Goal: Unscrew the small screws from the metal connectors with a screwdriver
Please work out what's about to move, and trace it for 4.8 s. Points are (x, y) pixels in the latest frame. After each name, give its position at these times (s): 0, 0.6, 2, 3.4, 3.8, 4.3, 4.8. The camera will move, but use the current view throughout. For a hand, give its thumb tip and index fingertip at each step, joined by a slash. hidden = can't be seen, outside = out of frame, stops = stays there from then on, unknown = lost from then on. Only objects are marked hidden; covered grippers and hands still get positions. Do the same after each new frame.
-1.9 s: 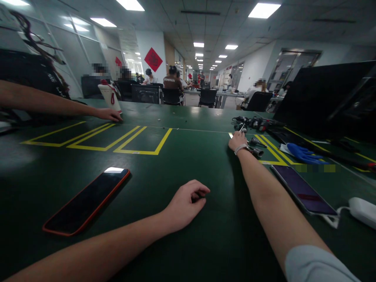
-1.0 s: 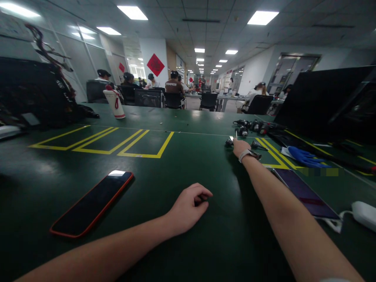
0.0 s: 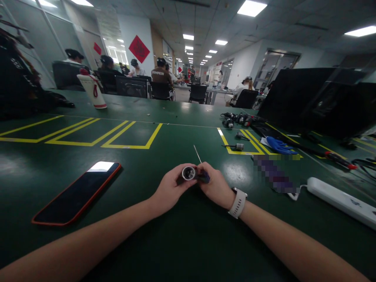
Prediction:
purple-handled screwdriver: (201, 165) (221, 161) (205, 189) (210, 178) (209, 183) stops
round metal connector: (188, 174) (189, 176) (183, 184) (185, 183) (185, 184) (184, 183) (181, 182)
left hand: (194, 180)/(197, 167) (190, 182)/(193, 169) (192, 186)/(189, 186) stops
right hand: (198, 180)/(197, 176) (231, 165)/(214, 164) (197, 197)/(197, 191) (206, 173)/(205, 178) (205, 176)/(204, 184) (204, 179)/(203, 186) (207, 181)/(204, 185)

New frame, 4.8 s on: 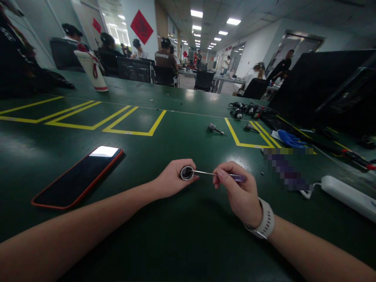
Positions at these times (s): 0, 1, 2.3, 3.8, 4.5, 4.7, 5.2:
purple-handled screwdriver: (220, 175) (215, 189) (221, 189) (223, 186) (225, 189) (222, 191) (222, 186)
round metal connector: (187, 172) (189, 176) (191, 180) (191, 182) (190, 181) (190, 181) (190, 178)
left hand: (199, 179)/(193, 177) (198, 179)/(192, 179) (198, 182)/(194, 183) (198, 188)/(196, 186) (201, 189)/(196, 185) (202, 189)/(196, 185) (202, 187)/(195, 177)
right hand: (218, 173)/(214, 177) (209, 191)/(205, 194) (212, 185)/(212, 196) (215, 181)/(216, 193) (219, 185)/(217, 197) (217, 187)/(216, 198) (216, 186)/(213, 195)

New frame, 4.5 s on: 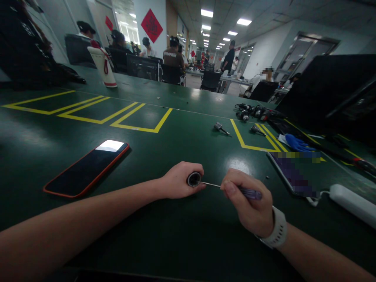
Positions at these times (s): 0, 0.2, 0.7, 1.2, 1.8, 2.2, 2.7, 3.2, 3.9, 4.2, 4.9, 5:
purple-handled screwdriver: (231, 189) (228, 191) (228, 186) (229, 179) (228, 183) (228, 175) (239, 178) (222, 178) (224, 157) (254, 136) (254, 132) (255, 131)
round metal connector: (194, 179) (194, 179) (194, 176) (196, 177) (195, 180) (193, 176) (185, 162) (192, 173) (216, 162) (246, 143) (245, 134) (245, 134)
left hand: (205, 188)/(200, 183) (205, 188)/(200, 183) (206, 185)/(199, 175) (206, 186)/(202, 180) (204, 187)/(202, 184) (206, 184)/(201, 181) (204, 167)/(198, 166) (208, 181)/(199, 176) (205, 184)/(210, 157) (206, 182)/(211, 160) (204, 182)/(210, 167) (204, 182)/(210, 166)
right hand: (225, 185)/(223, 197) (223, 187)/(221, 198) (222, 185)/(219, 194) (223, 173)/(220, 184) (220, 177)/(218, 188) (225, 168)/(220, 177) (244, 180)/(232, 180) (211, 188)/(209, 185) (219, 170)/(214, 168) (244, 146)/(243, 141) (250, 137)/(249, 134) (249, 134)/(247, 132)

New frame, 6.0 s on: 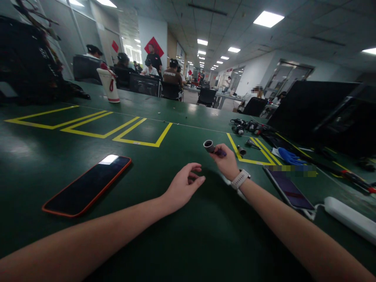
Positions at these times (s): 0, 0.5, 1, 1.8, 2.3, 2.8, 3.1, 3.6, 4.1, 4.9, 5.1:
purple-handled screwdriver: (221, 153) (229, 168) (230, 192) (226, 190) (224, 187) (222, 190) (222, 182) (223, 176) (223, 181) (222, 177) (222, 177)
round metal connector: (209, 146) (202, 178) (197, 183) (195, 181) (195, 182) (194, 180) (195, 173) (200, 165) (200, 168) stops
left hand: (204, 178)/(202, 167) (204, 183)/(206, 171) (203, 185)/(199, 182) (200, 184)/(196, 184) (201, 184)/(197, 184) (200, 181)/(195, 183) (200, 174)/(196, 176) (203, 166)/(201, 167) (202, 168)/(200, 169) stops
right hand: (212, 154)/(213, 153) (222, 171)/(218, 166) (221, 194)/(217, 193) (221, 182)/(215, 194) (222, 176)/(215, 187) (218, 183)/(212, 195) (221, 175)/(213, 184) (222, 169)/(215, 177) (220, 174)/(214, 183) (223, 169)/(216, 176) (225, 168)/(218, 176)

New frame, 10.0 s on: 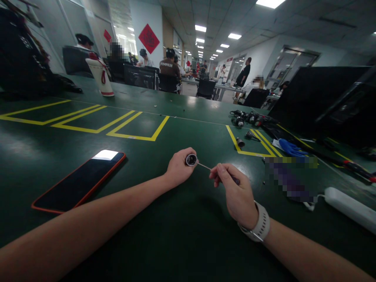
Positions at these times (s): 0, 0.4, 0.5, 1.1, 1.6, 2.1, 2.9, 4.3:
purple-handled screwdriver: (219, 173) (223, 172) (223, 171) (222, 173) (222, 170) (219, 183) (221, 171) (227, 170)
round metal connector: (191, 160) (197, 169) (196, 168) (197, 167) (195, 166) (198, 168) (195, 162) (192, 159)
left hand: (198, 162)/(195, 162) (199, 171)/(200, 170) (200, 171)/(200, 170) (198, 170)/(199, 168) (201, 169)/(200, 169) (201, 171)/(201, 168) (202, 166)/(200, 165) (206, 162)/(198, 160)
right hand: (217, 167)/(210, 172) (221, 161)/(216, 174) (222, 159)/(217, 172) (220, 162)/(215, 175) (223, 159)/(217, 170) (212, 178)/(213, 190) (222, 161)/(215, 172) (224, 170)/(222, 176)

